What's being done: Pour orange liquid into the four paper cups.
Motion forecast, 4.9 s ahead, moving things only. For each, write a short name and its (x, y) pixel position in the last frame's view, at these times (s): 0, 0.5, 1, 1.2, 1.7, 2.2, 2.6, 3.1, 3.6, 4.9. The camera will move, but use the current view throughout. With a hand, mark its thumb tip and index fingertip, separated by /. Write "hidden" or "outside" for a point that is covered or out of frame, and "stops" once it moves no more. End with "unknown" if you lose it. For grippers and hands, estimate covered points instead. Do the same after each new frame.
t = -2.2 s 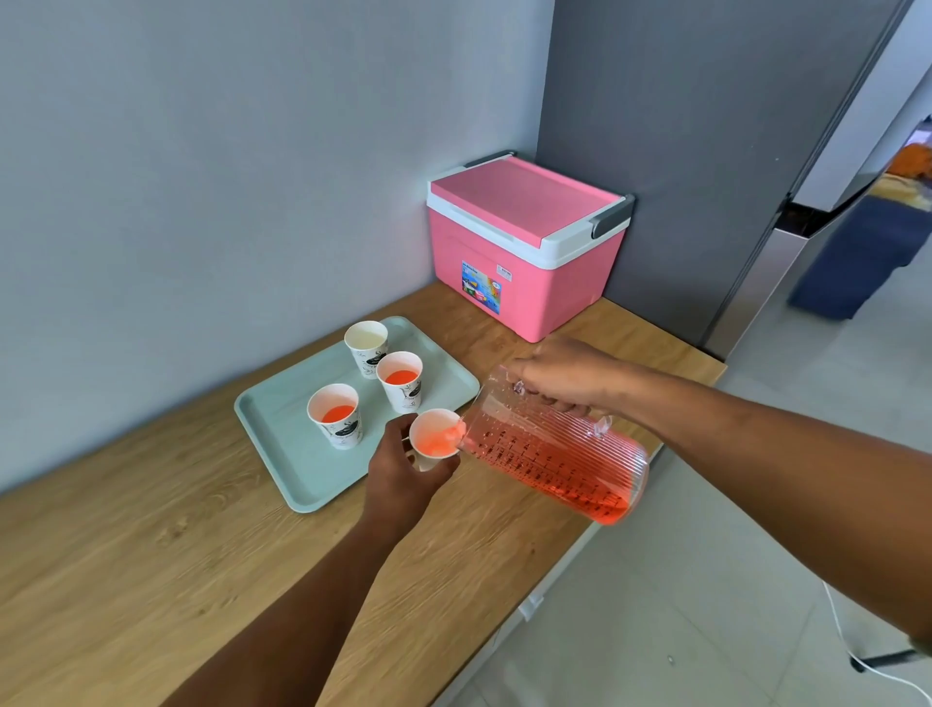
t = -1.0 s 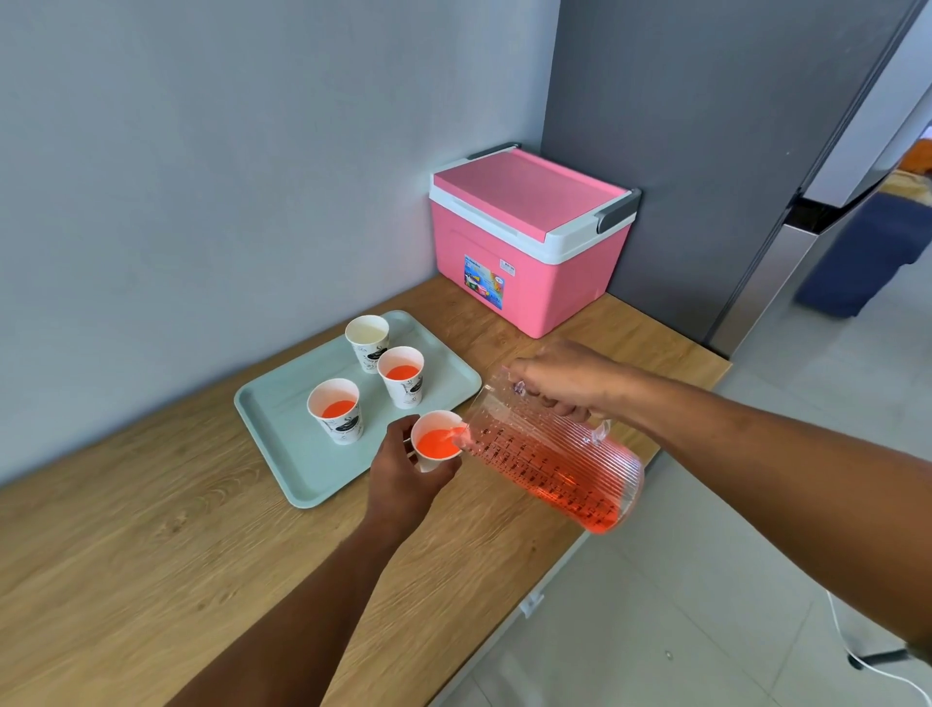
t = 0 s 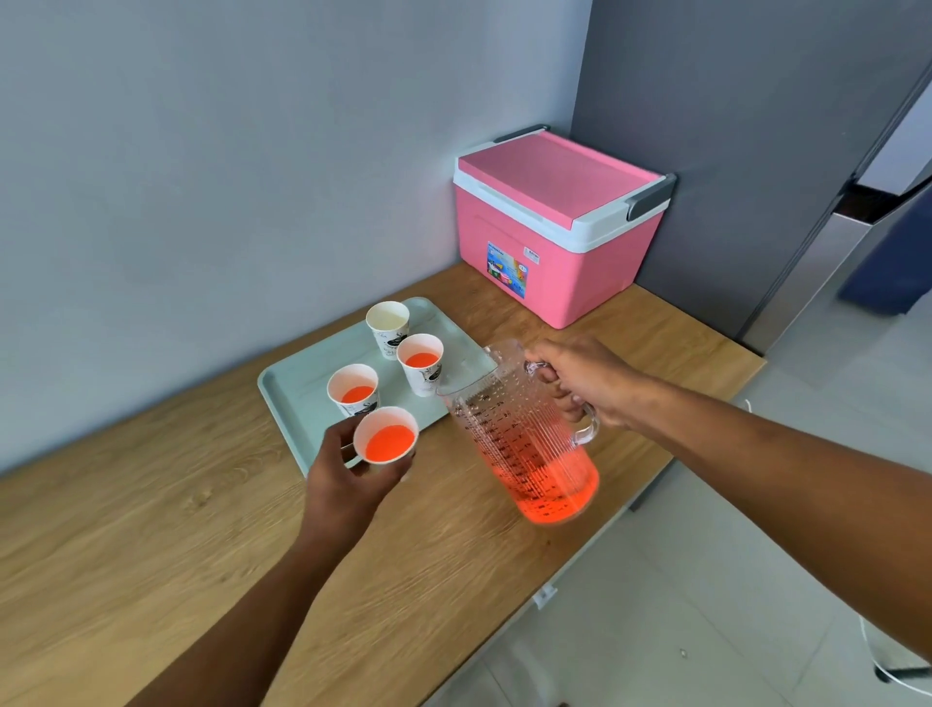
clear plastic measuring pitcher: (521, 437) (500, 424) (497, 423) (491, 421) (472, 417) (466, 412) (469, 411) (484, 404) (513, 397) (509, 433)
white printed paper cup: (386, 442) (271, 400) (302, 360) (315, 357) (326, 353) stops
white printed paper cup: (389, 327) (389, 327) (389, 327) (389, 327) (389, 327) (389, 327) (389, 327) (389, 327) (388, 322) (395, 428)
left hand: (414, 463)/(369, 423) (298, 402)/(253, 383) (328, 359)/(290, 344) (338, 358)/(303, 343) (349, 357)/(311, 341) (336, 378)/(304, 341) (339, 372)/(317, 331) (350, 334)/(336, 283) (381, 342)/(383, 299) (425, 449)/(387, 400)
right hand: (524, 352)/(551, 374) (511, 352)/(534, 376) (513, 356)/(536, 377) (511, 359)/(532, 379) (500, 357)/(518, 379) (495, 354)/(512, 376) (498, 354)/(517, 376) (513, 353)/(533, 371) (542, 353)/(560, 370) (483, 348)/(512, 361)

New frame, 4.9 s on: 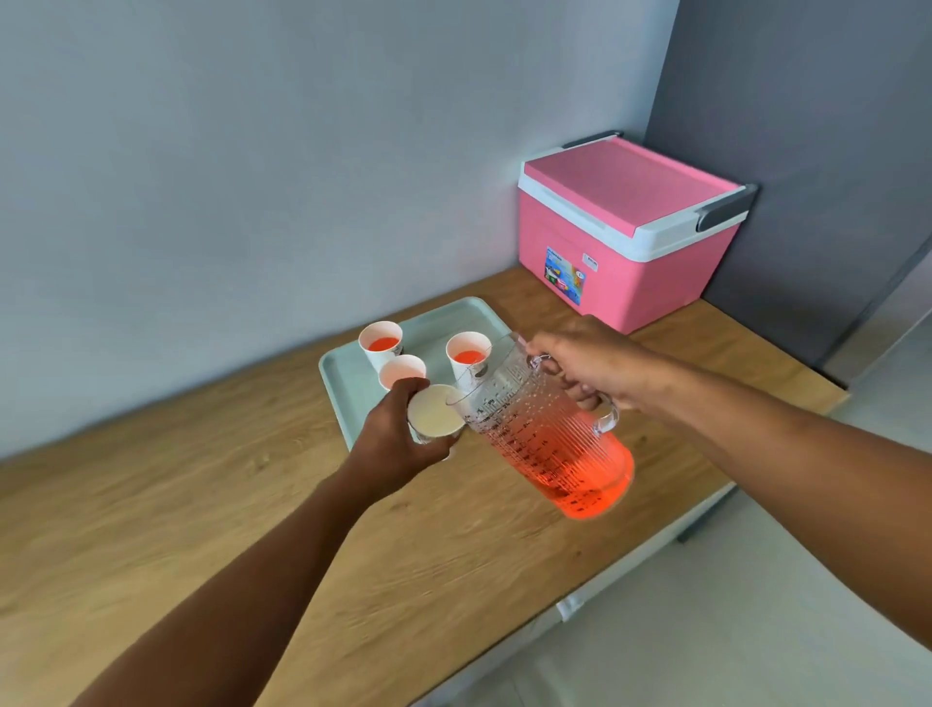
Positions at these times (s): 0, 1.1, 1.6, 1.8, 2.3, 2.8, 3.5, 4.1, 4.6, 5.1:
clear plastic measuring pitcher: (545, 433) (568, 465) (575, 468) (576, 474) (577, 478) (572, 481) (566, 430) (591, 429) (604, 426) (599, 423)
white printed paper cup: (435, 417) (453, 447) (458, 454) (459, 457) (462, 458) (462, 453) (419, 307) (435, 297) (439, 320) (436, 326)
left hand: (462, 441)/(431, 390) (475, 477)/(445, 413) (479, 482)/(451, 417) (479, 483)/(453, 419) (482, 488)/(458, 423) (483, 479)/(459, 416) (435, 317)/(409, 268) (447, 302)/(427, 273) (448, 331)/(430, 303) (442, 340)/(429, 308)
right hand: (526, 347)/(554, 362) (512, 380)/(532, 390) (521, 387)/(541, 398) (522, 390)/(542, 403) (525, 390)/(540, 405) (537, 384)/(558, 394) (612, 343)/(643, 372) (641, 362)/(662, 387) (651, 369)/(672, 394) (649, 372)/(674, 395)

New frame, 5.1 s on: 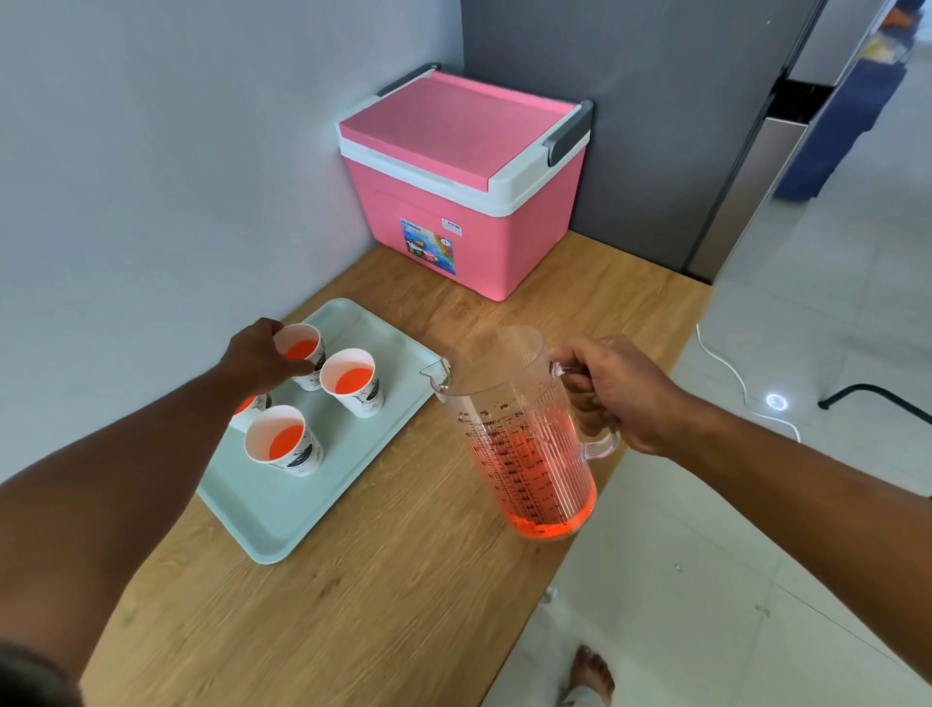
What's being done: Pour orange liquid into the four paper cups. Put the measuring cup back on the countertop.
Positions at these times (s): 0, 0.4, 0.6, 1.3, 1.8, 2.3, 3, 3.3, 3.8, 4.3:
clear plastic measuring pitcher: (521, 434) (518, 441) (516, 439) (436, 447) (421, 483) (485, 419) (608, 309) (621, 272) (598, 248) (566, 258)
left hand: (314, 370)/(285, 336) (317, 369)/(286, 338) (307, 352)/(268, 312) (215, 460)/(199, 436) (327, 551)/(318, 528) (410, 477)/(401, 458) (524, 342)/(522, 334) (536, 315)/(535, 309) (542, 296)/(536, 292) (545, 298)/(534, 296)
right hand: (554, 355)/(590, 380) (553, 363)/(588, 391) (550, 363)/(584, 390) (454, 372)/(463, 417) (445, 410)/(483, 442) (538, 362)/(565, 400) (679, 259)/(680, 286) (690, 227)/(688, 249) (650, 188)/(662, 208) (611, 193)/(618, 212)

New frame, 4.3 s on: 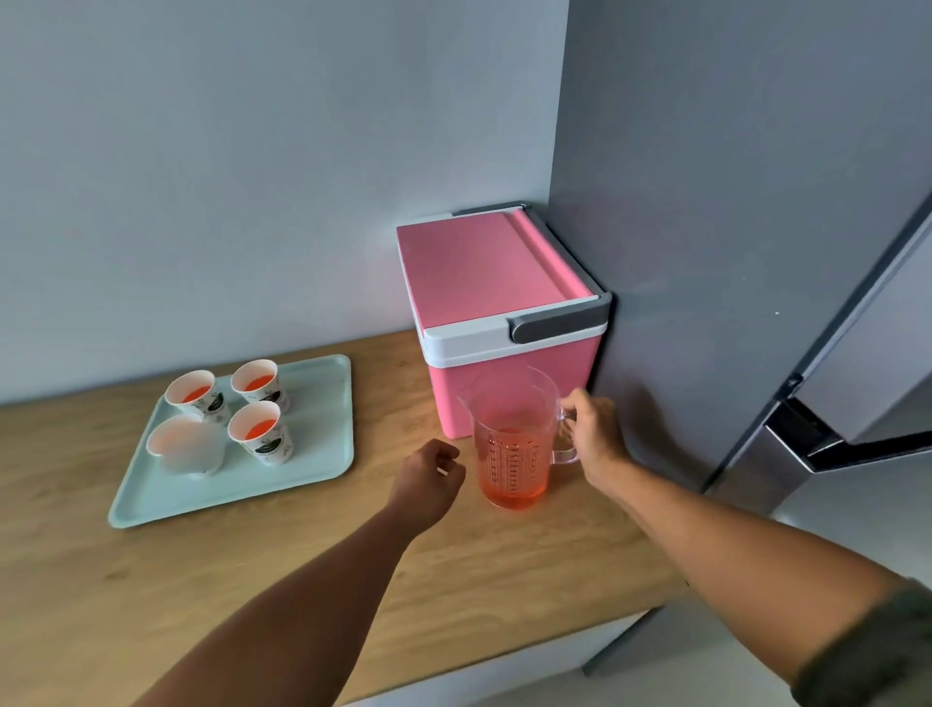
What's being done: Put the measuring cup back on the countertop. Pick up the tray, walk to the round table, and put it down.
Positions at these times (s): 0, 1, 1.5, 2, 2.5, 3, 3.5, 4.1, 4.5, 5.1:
left hand: (456, 464)/(454, 455) (445, 490)/(445, 480) (322, 522)/(327, 512) (131, 566)/(138, 554) (127, 512)/(119, 499) (190, 465)/(160, 439) (162, 496)/(164, 442) (172, 416)/(171, 391) (178, 415)/(180, 389) (135, 460)/(129, 437)
right hand: (564, 401)/(564, 425) (566, 422)/(560, 447) (519, 542)/(511, 557) (331, 515)/(336, 519) (278, 463)/(303, 440) (236, 458)/(269, 437) (273, 461)/(297, 428) (265, 399)/(276, 375) (260, 399)/(276, 377) (324, 428)/(346, 405)

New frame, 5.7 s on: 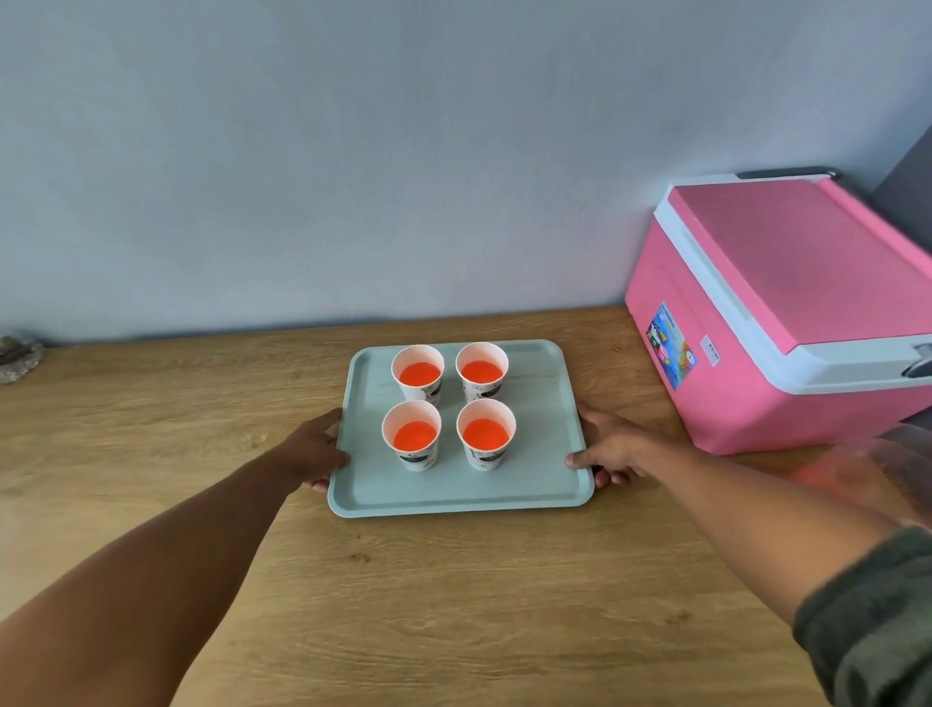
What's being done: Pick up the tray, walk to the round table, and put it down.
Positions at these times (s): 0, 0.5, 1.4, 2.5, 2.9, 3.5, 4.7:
white printed paper cup: (418, 373) (426, 405) (570, 539) outside hidden hidden hidden
white printed paper cup: (482, 370) (493, 405) (664, 581) hidden hidden hidden hidden
white printed paper cup: (414, 434) (420, 478) (523, 645) outside hidden hidden hidden
white printed paper cup: (485, 433) (498, 476) (628, 698) outside hidden hidden hidden
pale green plastic tray: (459, 427) (468, 468) (587, 651) outside hidden hidden hidden
left hand: (339, 462)/(351, 414) (341, 503)/(342, 445) (426, 593)/(456, 519) outside outside outside unknown
right hand: (571, 467)/(572, 399) (591, 515)/(588, 435) outside unknown

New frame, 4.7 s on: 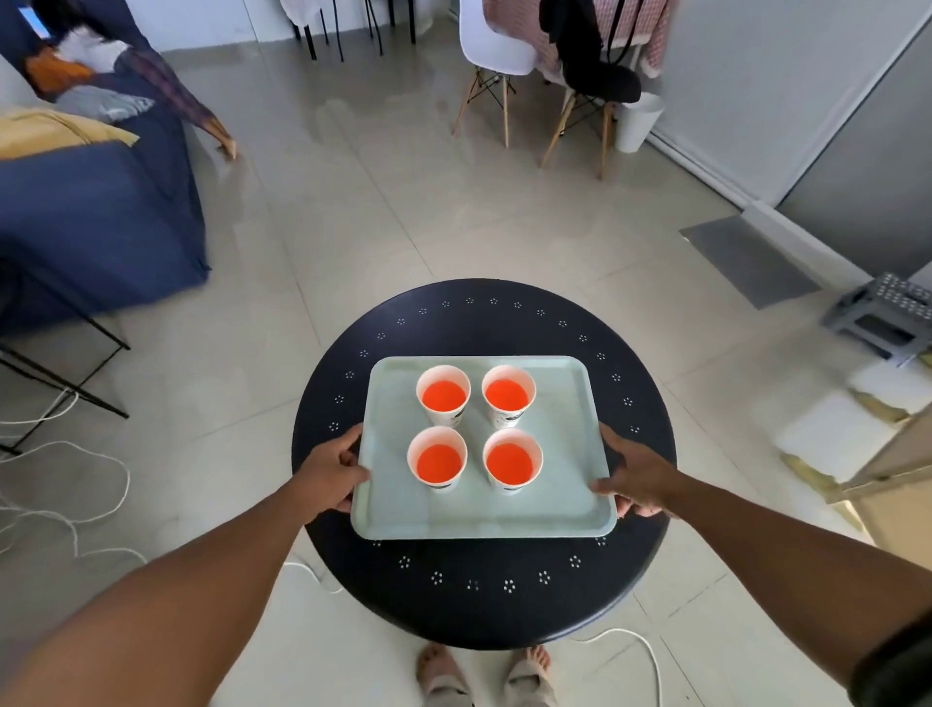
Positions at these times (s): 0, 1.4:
left hand: (365, 476)/(369, 422) (388, 455)/(385, 414)
right hand: (597, 494)/(602, 423) (580, 468)/(589, 414)

